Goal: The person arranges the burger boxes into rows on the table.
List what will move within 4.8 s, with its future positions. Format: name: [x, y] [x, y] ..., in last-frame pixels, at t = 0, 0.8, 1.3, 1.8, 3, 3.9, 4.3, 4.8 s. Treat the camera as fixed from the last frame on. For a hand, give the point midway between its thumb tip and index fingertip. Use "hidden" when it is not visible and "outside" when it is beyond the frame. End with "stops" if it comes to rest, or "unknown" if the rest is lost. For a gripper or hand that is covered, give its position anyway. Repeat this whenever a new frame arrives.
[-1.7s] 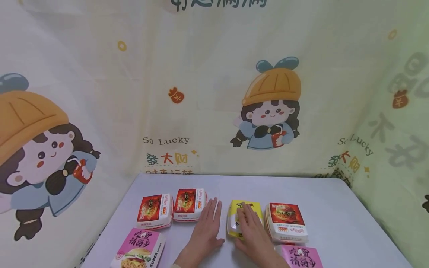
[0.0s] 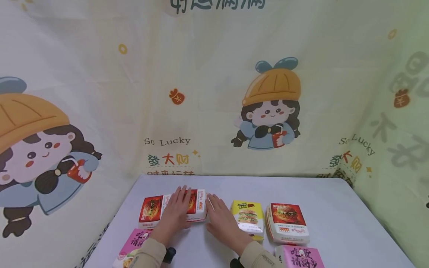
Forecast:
red and white burger box: [192, 205] [191, 205] [192, 206] [192, 206] [195, 212] [201, 224] [202, 232] [206, 243]
left hand: [190, 209] [189, 209] [189, 210] [189, 209] [193, 215] [198, 228] [200, 236] [207, 247]
right hand: [206, 214] [197, 211] [194, 212] [195, 213] [196, 219] [200, 234] [202, 241] unknown

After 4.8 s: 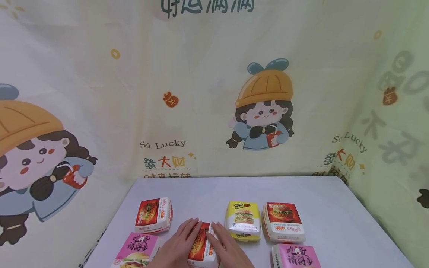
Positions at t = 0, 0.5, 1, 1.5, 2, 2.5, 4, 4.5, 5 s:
red and white burger box: [202, 244] [207, 250] [214, 254] [216, 251] [217, 250] [219, 250] [227, 255] [233, 259] [233, 255]
left hand: [203, 248] [208, 254] [215, 258] [216, 262] [220, 264] [220, 263] [233, 267] outside [241, 267]

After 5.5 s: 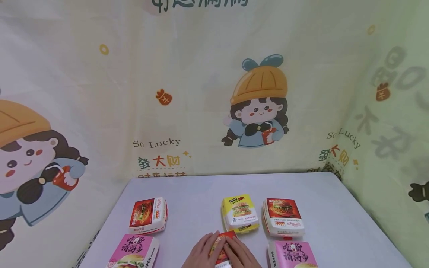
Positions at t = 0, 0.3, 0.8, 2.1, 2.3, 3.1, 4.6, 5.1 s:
red and white burger box: [225, 250] [224, 250] [228, 251] [242, 251] stops
left hand: [230, 261] [228, 260] [230, 260] [245, 266] [245, 267] [243, 266] [185, 234] [162, 215]
right hand: [219, 266] [219, 266] [225, 264] [241, 265] [240, 267] outside [218, 253] [220, 254]

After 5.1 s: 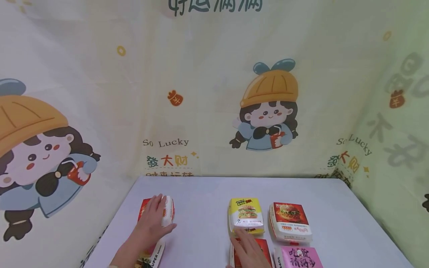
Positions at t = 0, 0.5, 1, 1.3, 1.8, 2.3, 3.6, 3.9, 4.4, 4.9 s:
red and white burger box: [156, 213] [157, 213] [157, 213] [159, 212] [163, 211] [163, 211] [173, 211] [179, 210] [191, 211] [201, 212]
left hand: [169, 214] [165, 211] [165, 213] [167, 212] [169, 212] [168, 210] [176, 213] [182, 213] [195, 214] [204, 216]

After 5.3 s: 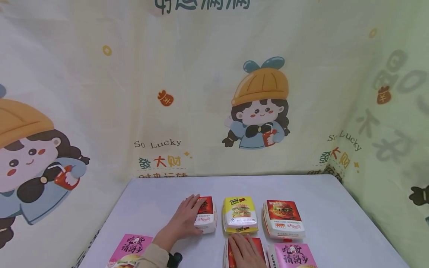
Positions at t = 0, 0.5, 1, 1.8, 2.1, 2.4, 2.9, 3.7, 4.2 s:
left hand: [204, 218] [206, 219] [204, 220] [202, 220] [198, 221] [189, 222] [172, 231] [146, 247] [148, 252]

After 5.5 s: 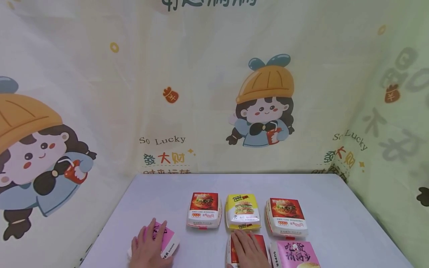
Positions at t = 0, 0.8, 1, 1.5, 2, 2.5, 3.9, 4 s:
pink burger box: [155, 243] [172, 242] [174, 244] [176, 246] [179, 245] [185, 247] [199, 250] [199, 250]
left hand: [169, 245] [182, 246] [186, 247] [189, 248] [186, 253] [191, 254] [207, 255] [209, 253]

